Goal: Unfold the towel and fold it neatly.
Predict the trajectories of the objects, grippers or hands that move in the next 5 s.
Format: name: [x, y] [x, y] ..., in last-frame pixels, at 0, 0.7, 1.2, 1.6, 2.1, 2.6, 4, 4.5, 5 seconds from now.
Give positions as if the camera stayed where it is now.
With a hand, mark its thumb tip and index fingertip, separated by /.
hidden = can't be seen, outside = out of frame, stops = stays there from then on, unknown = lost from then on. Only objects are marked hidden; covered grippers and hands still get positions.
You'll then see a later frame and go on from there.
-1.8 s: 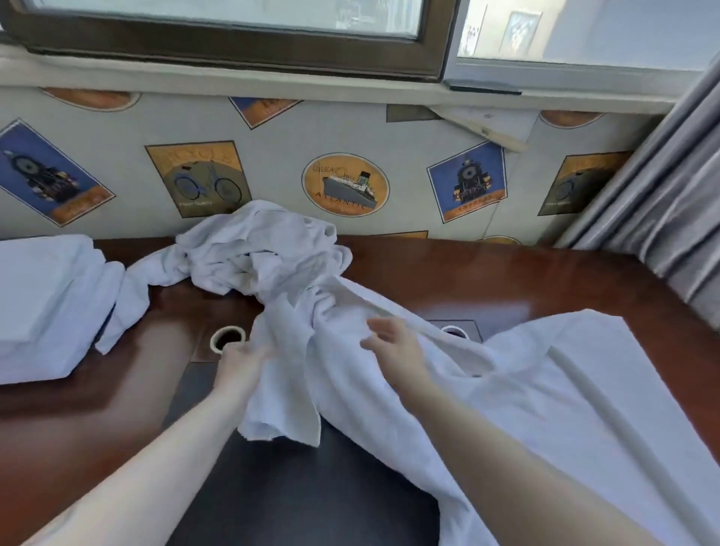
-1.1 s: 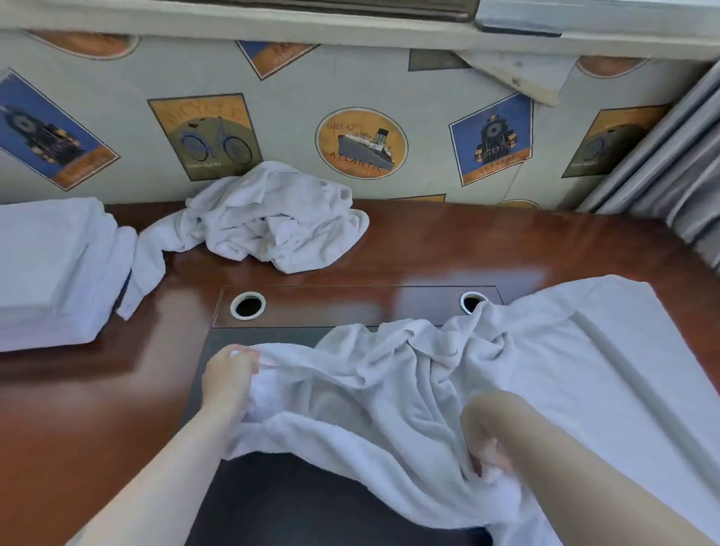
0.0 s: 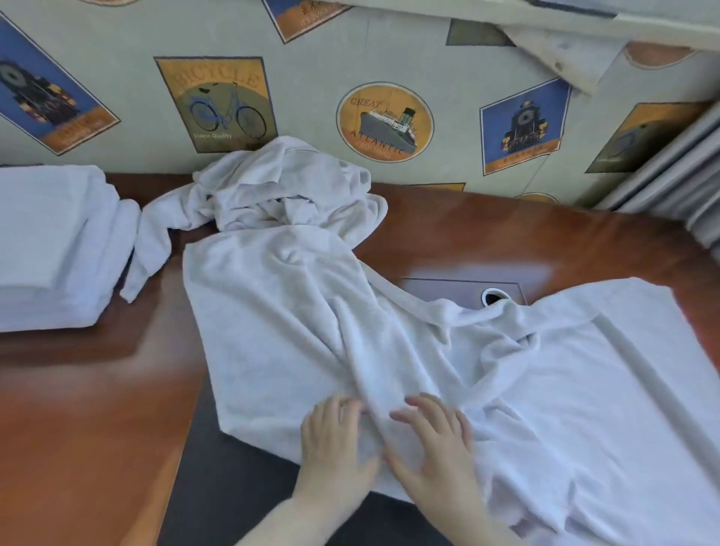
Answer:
large white bath towel: [472, 388] [550, 425] [538, 447] outside [394, 505] [349, 540] [257, 462] [313, 428] [384, 423]
left hand: [384, 466]/[372, 420] [241, 467]/[259, 452] [383, 513]/[379, 449] [221, 531]/outside [79, 542]/[107, 499] [98, 533]/outside [92, 399]/[74, 362] [313, 506]/[315, 450] [412, 469]/[386, 416]
right hand: [381, 464]/[383, 414] [575, 414]/[578, 376] [494, 535]/[479, 539] outside [173, 539]/[177, 499] [248, 515]/[242, 525] outside/[248, 507] outside outside

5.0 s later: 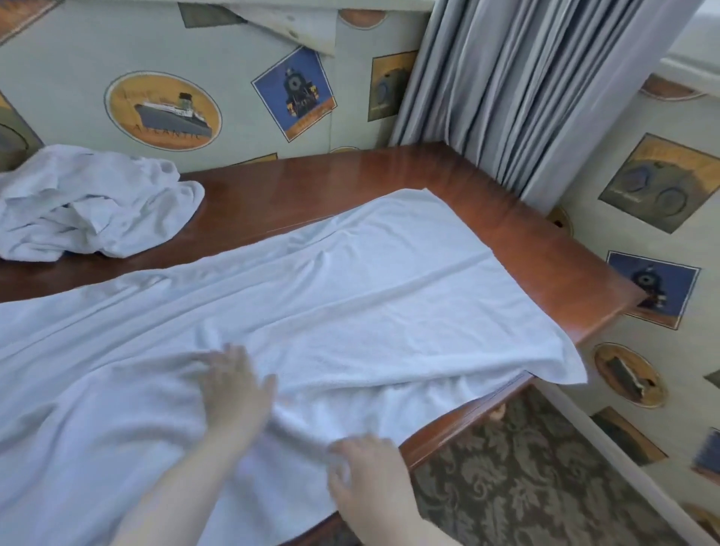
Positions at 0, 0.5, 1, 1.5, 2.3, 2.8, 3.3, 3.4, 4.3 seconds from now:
large white bath towel: [225, 343] [289, 308] [320, 311] [371, 305] [375, 270] [369, 241] [371, 235] [369, 241] [371, 276]
left hand: [269, 371]/[237, 346] [322, 336]/[303, 319] [456, 335]/[432, 305] [520, 296]/[498, 289] [357, 209]/[335, 199] [355, 180]/[338, 170] [352, 177]/[333, 168] [348, 175]/[333, 165] [488, 314]/[464, 305]
right hand: [329, 464]/[325, 439] [422, 410]/[421, 399] [489, 330]/[491, 301] [543, 298]/[535, 282] [399, 199]/[399, 188] [397, 176]/[402, 165] [415, 212]/[412, 198] [414, 209]/[412, 194] [546, 279]/[549, 258]

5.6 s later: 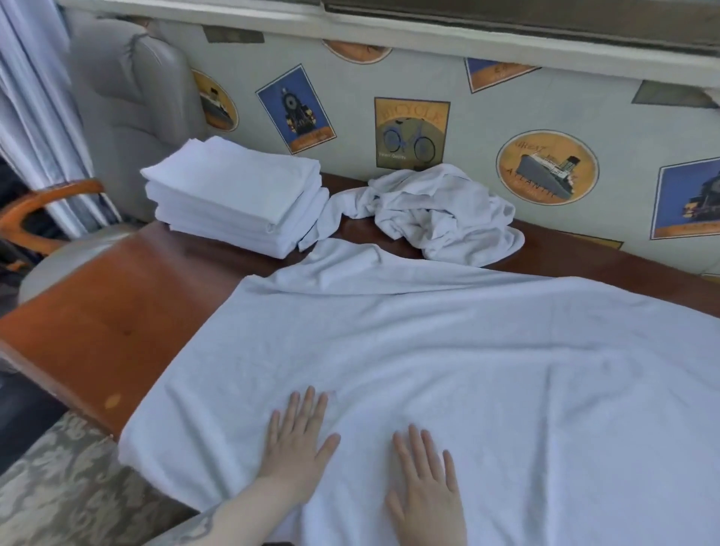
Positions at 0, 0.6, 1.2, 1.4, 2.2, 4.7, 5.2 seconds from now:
large white bath towel: [472, 388] [406, 351] [398, 301] [319, 339] [381, 377] outside outside
left hand: [340, 429]/[321, 390] [289, 353]/[286, 318] [262, 335]/[273, 313] [265, 333]/[277, 313] [213, 326]/[223, 297] unknown
right hand: [389, 496]/[390, 434] [294, 383]/[296, 353] [326, 258]/[331, 257] [316, 205]/[321, 194] [167, 383]/[174, 370] outside outside

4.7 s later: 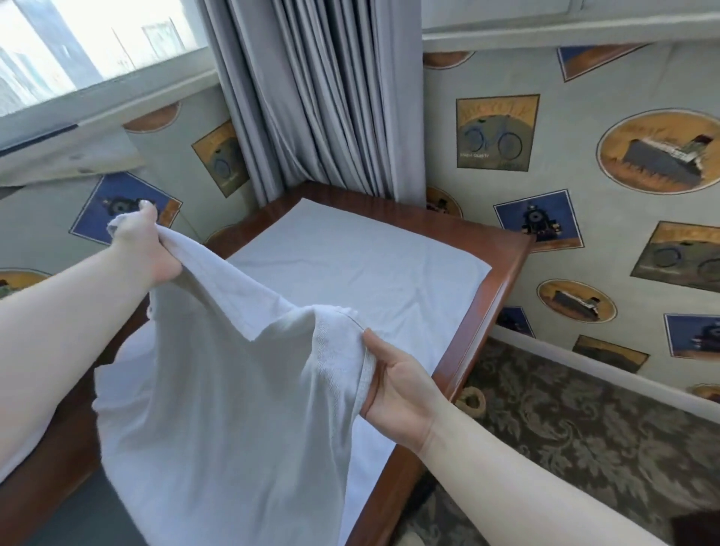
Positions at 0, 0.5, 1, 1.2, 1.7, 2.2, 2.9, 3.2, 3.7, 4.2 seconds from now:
large white bath towel: [259, 371] [324, 276] [372, 285] [345, 269] [332, 290] [351, 295] [362, 290] [363, 290] [368, 285] [373, 278]
right hand: [359, 333]/[327, 332] [432, 249]/[406, 247] [485, 269]/[479, 265] [480, 256]/[474, 260] [482, 258]/[480, 256] [480, 267]/[484, 266] [476, 269]/[480, 267] [477, 261]/[483, 265] [488, 257]/[487, 255] [480, 250]/[478, 253]

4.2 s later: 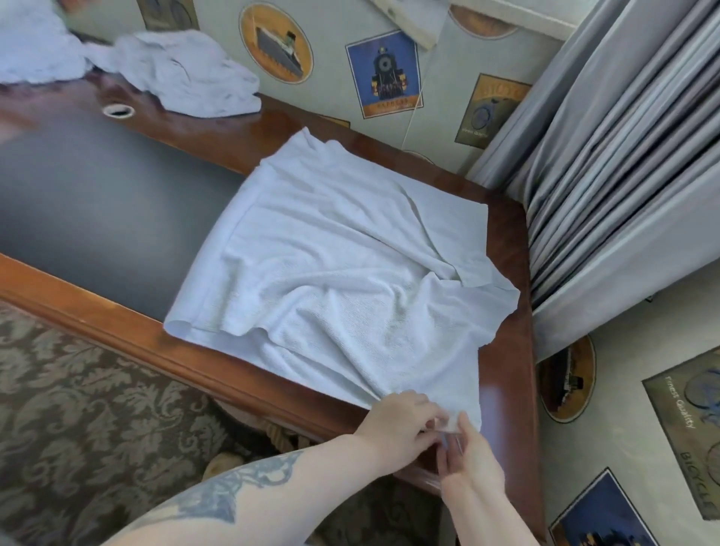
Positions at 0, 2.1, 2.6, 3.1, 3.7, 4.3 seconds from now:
large white bath towel: [354, 276] hidden hidden [326, 270] [291, 255] [243, 233]

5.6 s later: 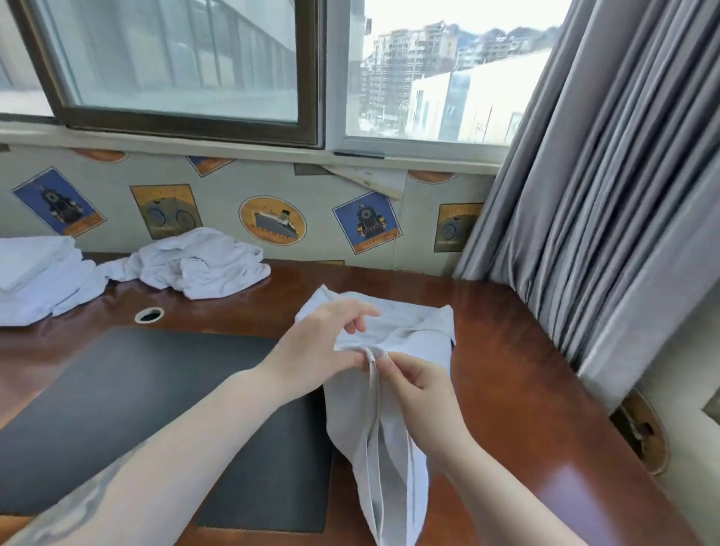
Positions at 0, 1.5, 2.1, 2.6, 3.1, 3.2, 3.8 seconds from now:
large white bath towel: [382, 394] [359, 186] [352, 121] [387, 80] [387, 135] [403, 124] [435, 141]
left hand: [373, 357]/[381, 326] outside outside outside outside outside unknown
right hand: [379, 354]/[368, 381] [561, 100]/[518, 140] outside outside outside outside outside

